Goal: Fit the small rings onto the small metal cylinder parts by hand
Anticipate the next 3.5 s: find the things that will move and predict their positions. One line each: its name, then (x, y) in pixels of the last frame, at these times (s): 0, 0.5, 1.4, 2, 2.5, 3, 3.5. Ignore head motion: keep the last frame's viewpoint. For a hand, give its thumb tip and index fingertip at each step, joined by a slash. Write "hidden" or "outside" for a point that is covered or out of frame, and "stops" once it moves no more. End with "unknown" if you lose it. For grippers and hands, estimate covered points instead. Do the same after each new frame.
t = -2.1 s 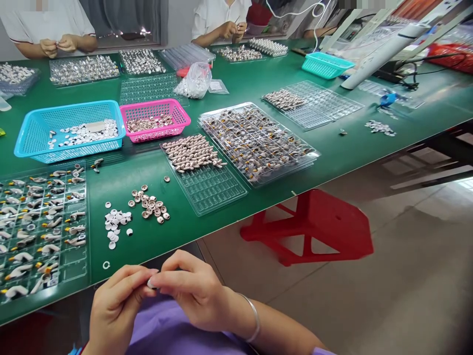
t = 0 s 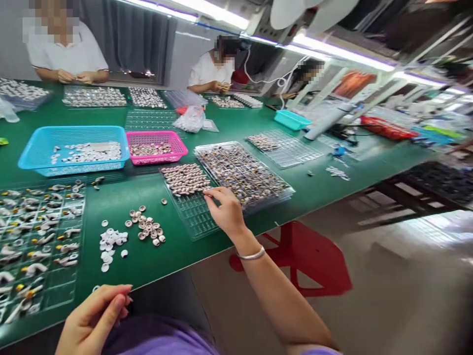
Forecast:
small metal cylinder part with yellow tab: (69, 248) (61, 252) (111, 297) (125, 300) (127, 296) (130, 296) (130, 298)
right hand: (205, 197)/(197, 196) (78, 253)/(73, 260) (129, 297)/(118, 292) (134, 303)/(130, 308) (136, 299)/(140, 308) (137, 300)/(142, 304) (138, 301)/(137, 306)

